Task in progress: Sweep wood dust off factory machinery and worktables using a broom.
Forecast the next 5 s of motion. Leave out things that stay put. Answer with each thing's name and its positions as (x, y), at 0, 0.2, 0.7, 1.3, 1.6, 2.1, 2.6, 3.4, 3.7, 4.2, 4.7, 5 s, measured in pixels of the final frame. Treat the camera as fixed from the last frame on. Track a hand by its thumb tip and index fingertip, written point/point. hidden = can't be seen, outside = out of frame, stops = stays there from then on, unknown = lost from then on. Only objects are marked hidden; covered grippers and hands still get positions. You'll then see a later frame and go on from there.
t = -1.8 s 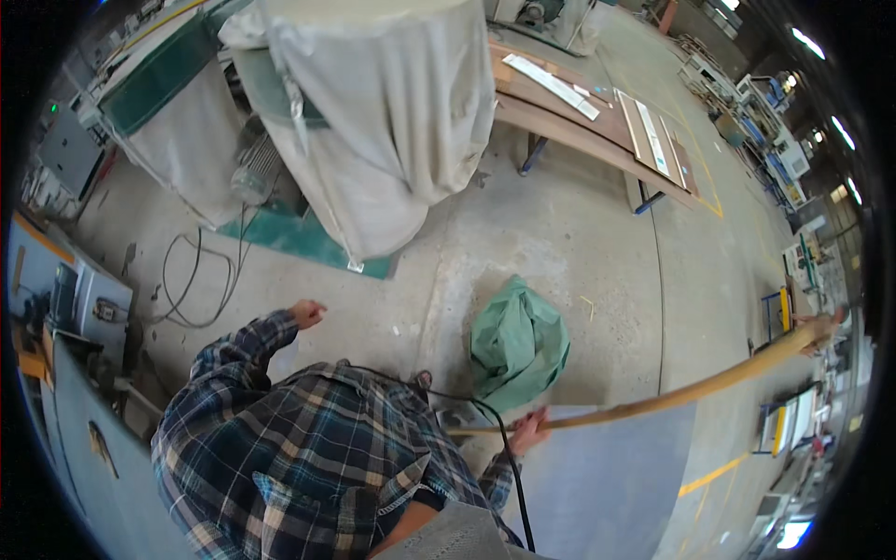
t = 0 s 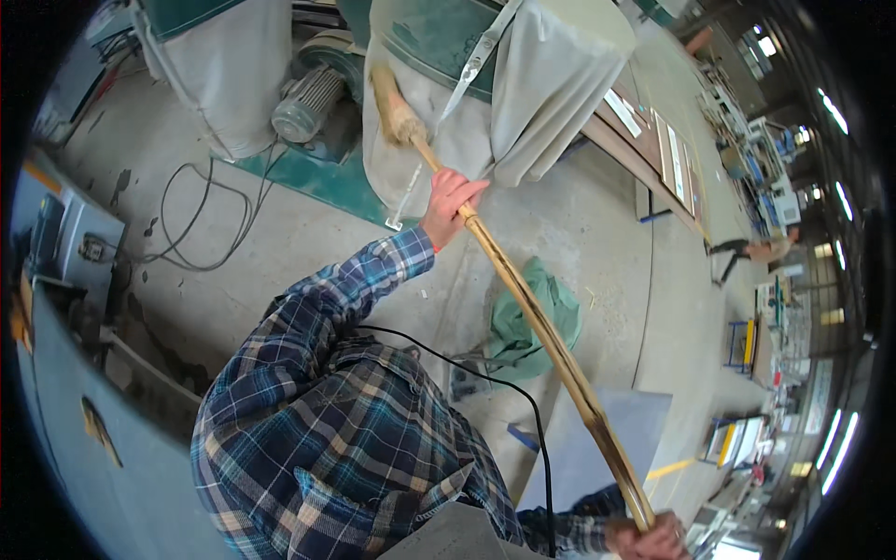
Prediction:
straw broom with bamboo handle: (521, 294) (440, 296) (296, 176) (331, 236) (342, 184) (359, 249) (400, 337) (586, 331) (573, 382) (541, 298) (598, 335) (550, 342)
left hand: (484, 197)/(492, 185) (409, 222)/(415, 218) (349, 151)/(362, 128) (343, 210)/(360, 192) (362, 135)/(368, 124) (359, 223)/(375, 211) (384, 309)/(401, 312) (546, 269)/(560, 265) (516, 334)/(532, 331) (494, 235)/(500, 235) (565, 283)/(585, 276) (509, 268)/(513, 268)
right hand: outside (526, 466)/(512, 454) unknown

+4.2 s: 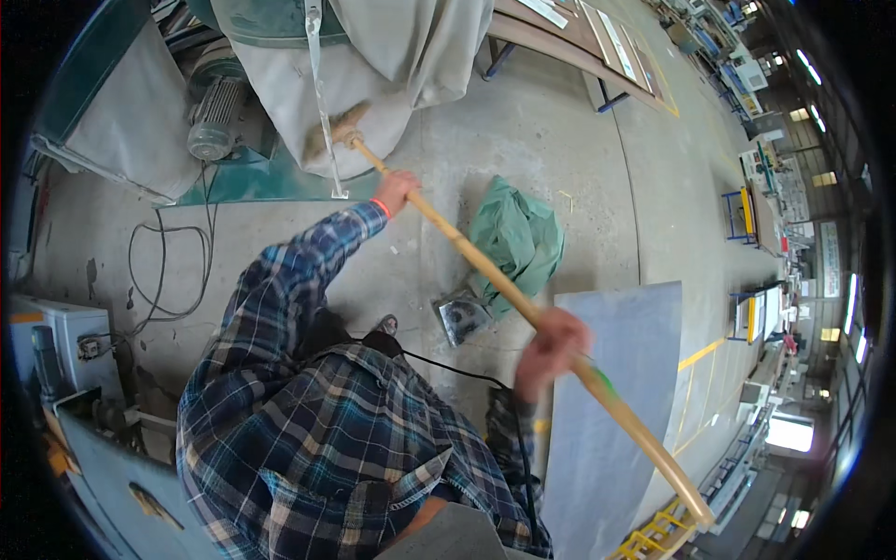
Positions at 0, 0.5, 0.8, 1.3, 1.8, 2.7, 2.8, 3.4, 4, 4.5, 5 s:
straw broom with bamboo handle: (469, 252) (543, 284) (504, 293) (666, 383) (600, 352) (593, 387) (592, 408) (544, 340) (352, 338) (175, 321) (106, 183)
left hand: (413, 191)/(420, 188) (503, 222)/(523, 209) (449, 217)/(453, 215) (659, 346)/(694, 360) (608, 332)/(620, 331) (558, 316)/(579, 308) (542, 332)/(560, 328) (491, 260)/(502, 254) (342, 238)/(341, 211) (233, 282)/(237, 263) (162, 129)/(158, 120)
right hand: (578, 330)/(565, 325) (649, 459)/(632, 455) (553, 335)/(544, 334) outside (615, 491)/(606, 498) (667, 503)/(675, 489) (677, 520)/(690, 502) (661, 483)/(658, 471) outside (76, 471)/(85, 436) (46, 296)/(53, 306)

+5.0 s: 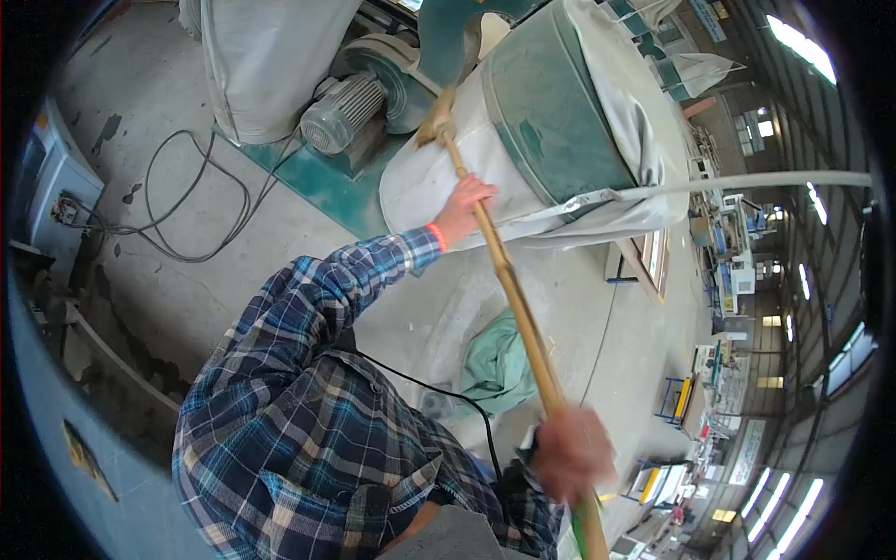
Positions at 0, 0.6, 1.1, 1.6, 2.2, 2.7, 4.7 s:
straw broom with bamboo handle: (507, 280) (487, 198) (397, 146) (328, 78) (260, 24) outside outside
left hand: (487, 209)/(493, 200) (437, 198)/(445, 191) (367, 149)/(368, 146) (362, 114)/(378, 103) (374, 33)/(394, 24) outside outside
right hand: (537, 444)/(548, 455) (600, 208)/(573, 209) (411, 47)/(400, 60) unknown

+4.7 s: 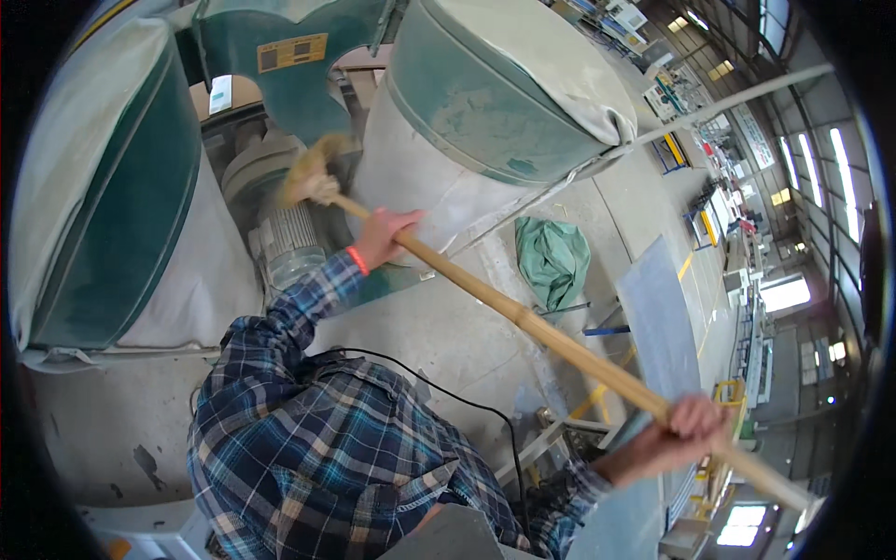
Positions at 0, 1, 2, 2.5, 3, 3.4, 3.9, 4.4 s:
straw broom with bamboo handle: (521, 316) (602, 421) (576, 406) (591, 389) (564, 429) (550, 402) (612, 445) (617, 439)
left hand: (413, 241)/(428, 227) (607, 374)/(625, 375) (559, 332)/(572, 325) (559, 311)/(571, 303) (532, 350)/(530, 348) (465, 322)/(469, 318) (580, 409)/(597, 404) (592, 384)/(624, 376)
right hand: (728, 427)/(730, 416) outside (634, 539)/(627, 537) (664, 547)/(667, 548) outside (655, 456)/(647, 453) outside/(708, 545) (708, 532)/(704, 525)

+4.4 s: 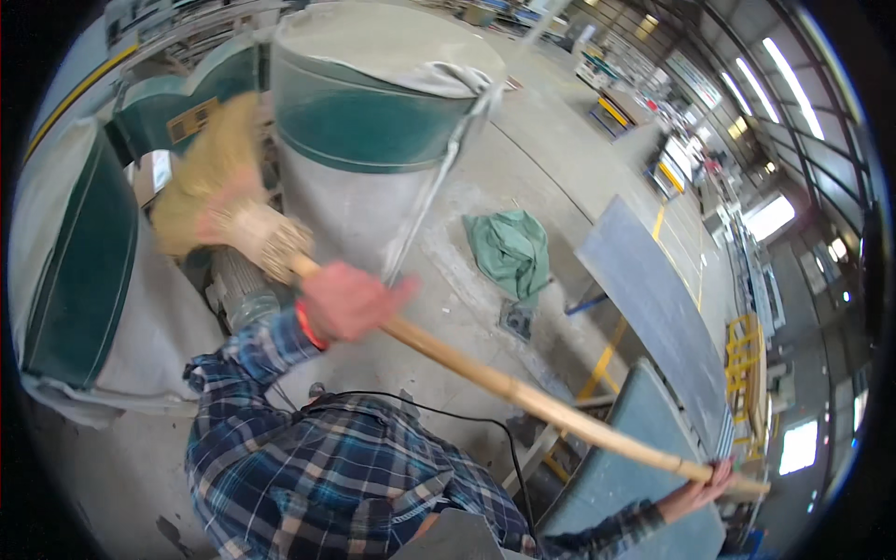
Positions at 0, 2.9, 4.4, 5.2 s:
straw broom with bamboo handle: (504, 385) (453, 43) (353, 16) (620, 233)
left hand: (375, 303)/(406, 281) outside outside (576, 172)/(607, 146)
right hand: (735, 479)/(727, 470) (269, 532)/(404, 461) unknown

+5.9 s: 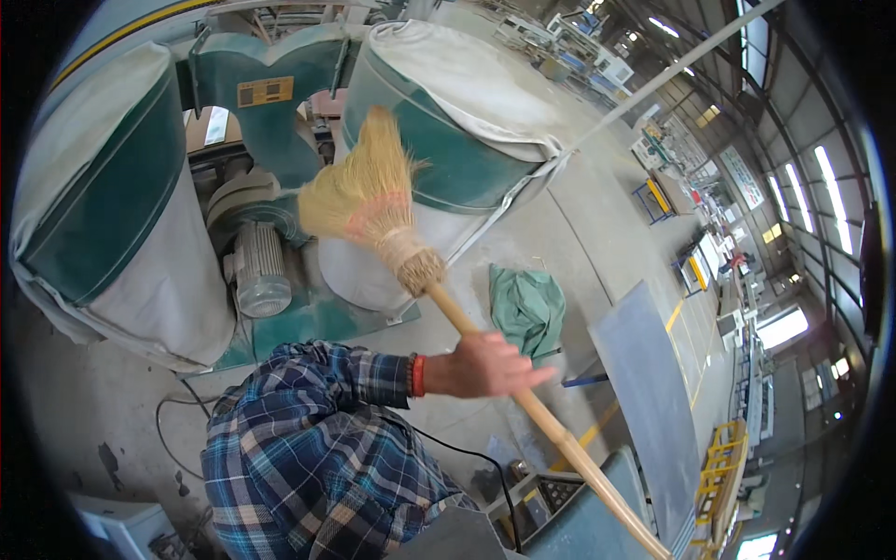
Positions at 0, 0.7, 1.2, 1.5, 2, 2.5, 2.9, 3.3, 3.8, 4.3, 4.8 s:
straw broom with bamboo handle: (539, 413) (456, 289) (541, 451) (520, 453) (512, 435) (552, 454) (585, 393) (664, 314) (603, 332) (618, 291) (617, 279)
left hand: (520, 376)/(549, 369) (427, 194)/(441, 182) (529, 404)/(549, 402) (487, 385)/(506, 377) (493, 364)/(502, 361) (551, 402)/(567, 398) (553, 353)/(562, 351) (646, 290)/(656, 287) (540, 299)/(545, 299) (597, 258)/(601, 254) (570, 267)/(577, 263)
right hand: outside outside outside outside outside/(632, 556) outside (680, 502)/(688, 491) (758, 401)/(750, 399) (670, 348)/(668, 344) (682, 347)/(681, 349) (681, 293)/(682, 291)

